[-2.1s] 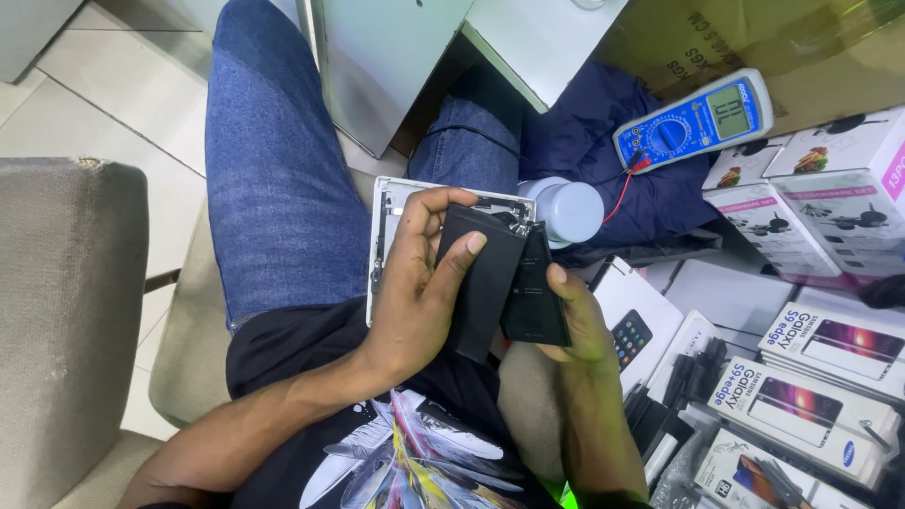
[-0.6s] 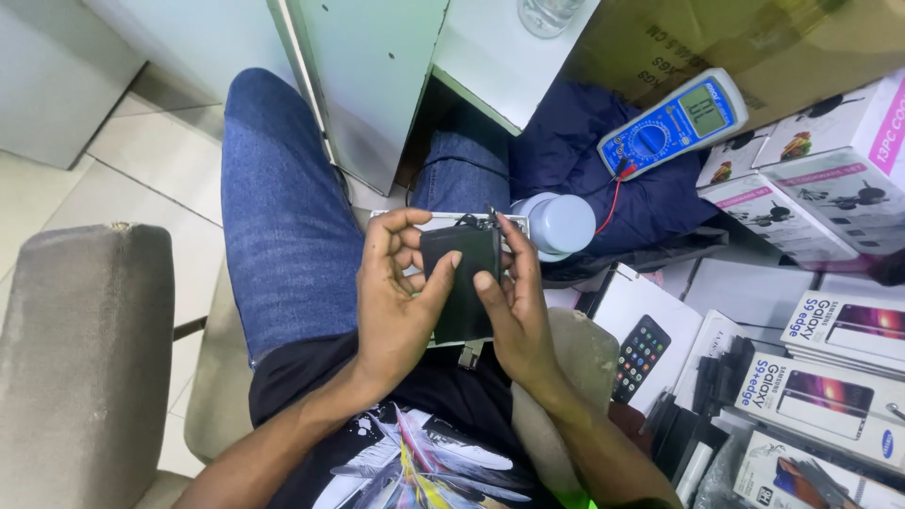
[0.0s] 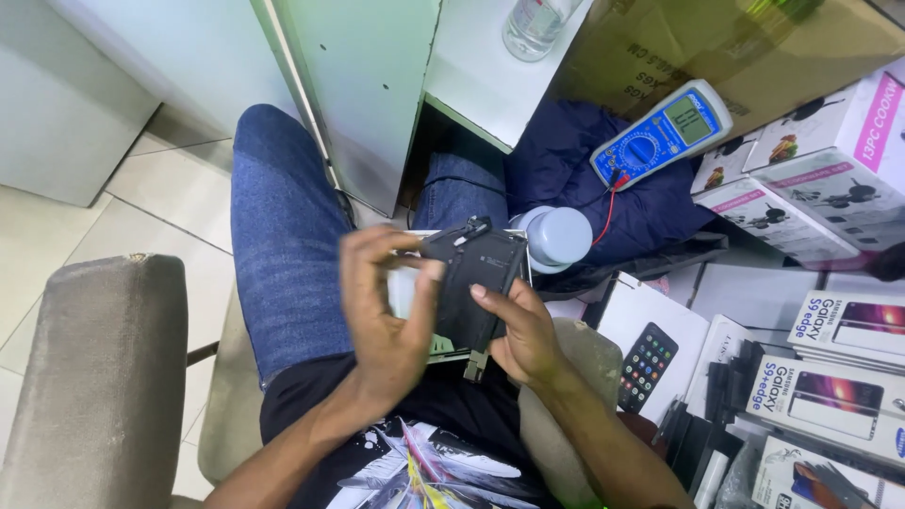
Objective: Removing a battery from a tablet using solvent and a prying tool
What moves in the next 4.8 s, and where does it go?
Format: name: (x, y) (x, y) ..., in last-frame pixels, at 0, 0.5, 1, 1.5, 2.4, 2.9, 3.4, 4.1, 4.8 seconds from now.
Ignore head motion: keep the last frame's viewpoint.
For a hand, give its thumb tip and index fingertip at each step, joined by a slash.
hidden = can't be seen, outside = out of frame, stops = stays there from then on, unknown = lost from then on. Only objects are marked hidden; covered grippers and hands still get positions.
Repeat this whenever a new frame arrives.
black battery cell with connector strip: (447, 283) (437, 284) (428, 280) (432, 294) (428, 348) (438, 351) (424, 308) (432, 299) (406, 285)
black battery cell: (479, 288) (473, 286) (495, 267) (485, 266) (473, 297) (479, 297) (488, 307) (502, 315) (455, 382)
left hand: (439, 260)/(417, 236) (448, 251)/(473, 272) (463, 263)/(459, 257) (462, 285)/(470, 265) (471, 328)/(489, 324) (456, 326)/(476, 314) (477, 295)/(462, 276) (453, 280)/(458, 232) (417, 257)/(418, 211)
right hand: (472, 284)/(460, 262) (469, 275)/(470, 265) (511, 253)/(512, 225) (504, 280)/(510, 232) (546, 293)/(529, 289) (629, 254)/(634, 207) (493, 286)/(500, 249) (509, 286)/(512, 267) (459, 373)/(466, 351)

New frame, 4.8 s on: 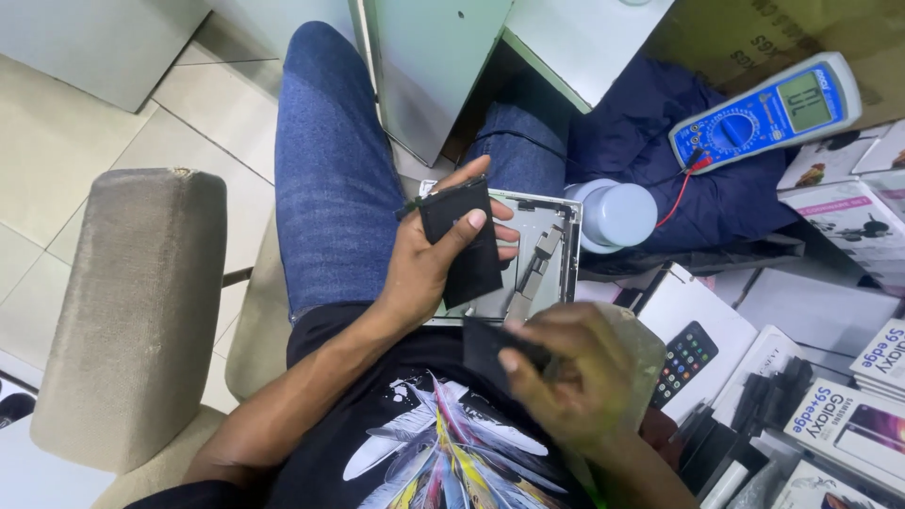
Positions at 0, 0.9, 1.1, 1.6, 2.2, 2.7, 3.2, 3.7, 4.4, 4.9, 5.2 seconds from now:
black battery cell with connector strip: (461, 243) (510, 281) (505, 284) (489, 269) (419, 230) (409, 229) (451, 257) (450, 260) (456, 264) (467, 277) (490, 299)
black battery cell: (502, 356) hidden hidden (519, 301) (472, 243) (473, 255) (511, 290) (508, 295) (516, 301) (522, 327) (535, 332)
small black adhesive strip: hidden (582, 269) (584, 270) (588, 270) (672, 275) (624, 261) hidden hidden hidden hidden hidden
left hand: (482, 214)/(485, 162) (512, 265)/(538, 236) (511, 270)/(541, 240) (524, 280)/(535, 243) (475, 228)/(461, 217) (469, 232)/(457, 212) (504, 270)/(505, 237) (504, 275)/(505, 231) (509, 285)/(509, 240) (514, 301)/(519, 264) (524, 321)/(540, 286)
right hand: (507, 348)/(519, 325) (533, 260)/(568, 242) (553, 252)/(566, 251) (561, 251)/(564, 250) (647, 262)/(644, 263) (620, 262)/(610, 253) (593, 261)/(594, 264) (596, 258)/(569, 239) (582, 258)/(553, 249) (614, 272)/(555, 260) (575, 280)/(549, 264)

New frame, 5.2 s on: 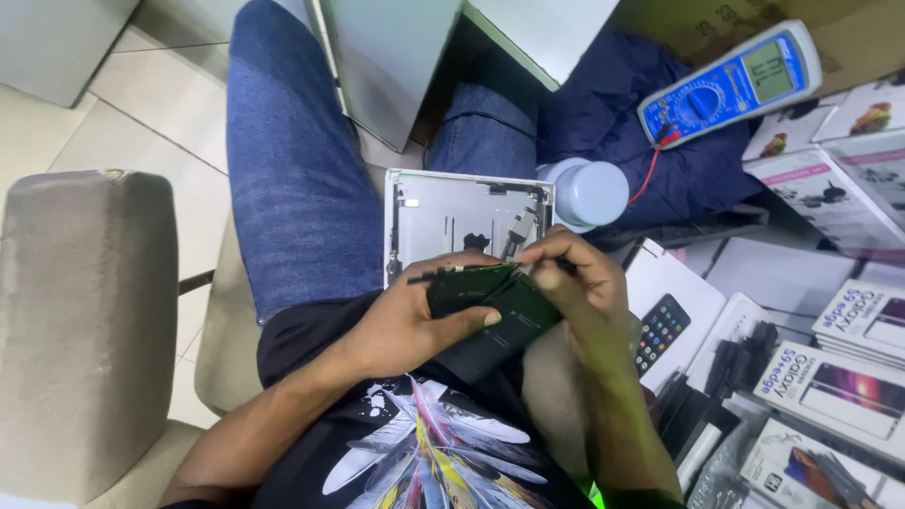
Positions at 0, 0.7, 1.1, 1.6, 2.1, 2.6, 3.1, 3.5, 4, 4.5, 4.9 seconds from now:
black battery cell with connector strip: (461, 294) (447, 270) (442, 267) (426, 249) (438, 251) (421, 229) (429, 232) (470, 271) (489, 269) (460, 234) (455, 232)
black battery cell: (509, 325) (499, 305) (497, 305) (486, 272) (495, 250) (526, 282) (519, 294) (512, 296) (519, 289) (512, 284) (509, 286)
left hand: (498, 315)/(512, 278) (494, 285)/(501, 252) (495, 284)/(496, 246) (481, 252)/(480, 225) (476, 255)/(473, 203) (467, 228)/(473, 192) (483, 240)/(487, 192) (483, 245)/(506, 213) (487, 253)/(509, 219) (498, 260)/(505, 242) (501, 264)/(510, 224)
right hand: (548, 270)/(521, 254) (544, 259)/(544, 237) (606, 238)/(576, 215) (529, 251)/(544, 209) (471, 291)/(495, 216) (524, 292)/(488, 255) (508, 317)/(479, 281) (503, 302)/(522, 321) (494, 301)/(522, 317) (528, 269)/(524, 284) (519, 268)/(525, 283)

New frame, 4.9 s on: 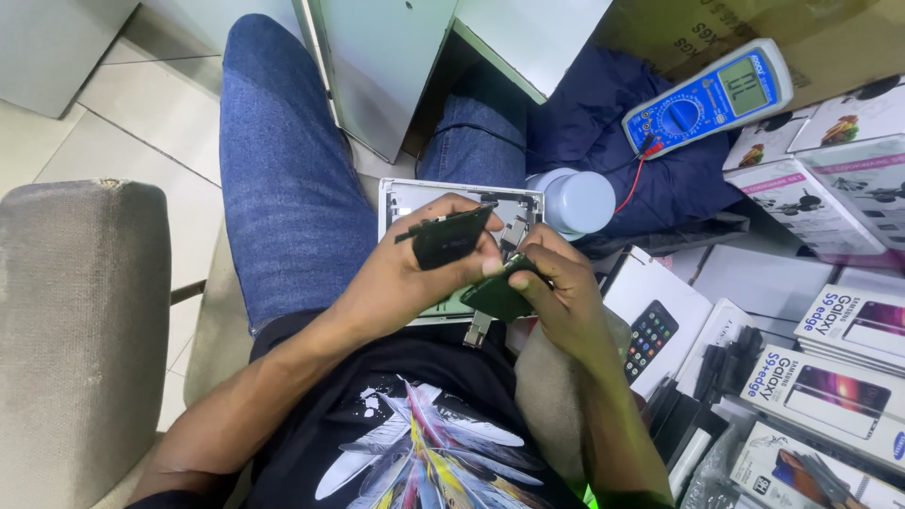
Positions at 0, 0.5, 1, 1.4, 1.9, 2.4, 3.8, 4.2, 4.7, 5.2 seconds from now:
black battery cell with connector strip: (448, 239) (454, 239) (460, 242) (462, 253) (431, 235) (414, 235) (437, 214) (520, 247) (494, 250) (476, 301)
black battery cell: (501, 291) (498, 287) (489, 297) (491, 302) (528, 272) (535, 262) (484, 265) (532, 244) (504, 244) (493, 292)
left hand: (493, 270)/(501, 231) (495, 260)/(499, 223) (492, 274)/(509, 250) (489, 284)/(512, 258) (467, 259)/(481, 223) (465, 229)/(449, 187) (494, 224)/(468, 169) (491, 245)/(468, 191) (502, 282)/(508, 212) (464, 262)/(544, 285)
right hand: (510, 274)/(517, 289) (502, 272)/(511, 286) (495, 286)/(508, 291) (498, 294)/(506, 294) (541, 271)/(534, 266) (581, 216)/(540, 223) (498, 245)/(483, 232) (521, 239)/(527, 221) (574, 249)/(539, 221) (605, 256)/(574, 236)

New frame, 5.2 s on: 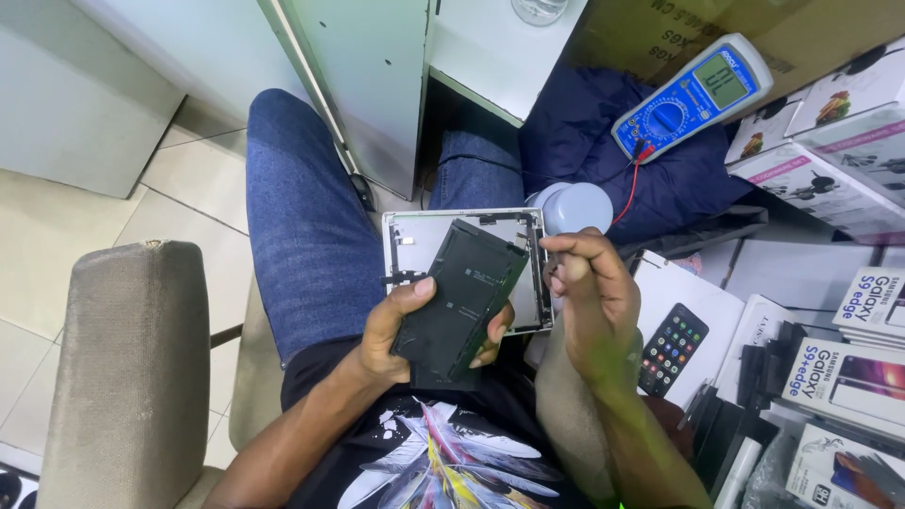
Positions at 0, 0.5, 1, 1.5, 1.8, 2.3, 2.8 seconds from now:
black battery cell with connector strip: (450, 311) (459, 317) (448, 331) (433, 340) (387, 306) (415, 339) (342, 302)
black battery cell: (464, 301) (470, 309) (461, 322) (446, 331) (400, 285) (430, 325) (353, 274)
left hand: (434, 276)/(512, 291) (463, 306)/(500, 308) (464, 311)/(500, 326) (472, 304)/(487, 330) (404, 255)/(439, 288) (455, 299)/(460, 330) (346, 249)/(416, 264)
right hand: (575, 259)/(548, 244) (521, 266)/(524, 241) (512, 262)/(507, 263) (507, 264)/(516, 270) (519, 292)/(524, 287) (478, 259)/(494, 263) (544, 311)/(549, 305)

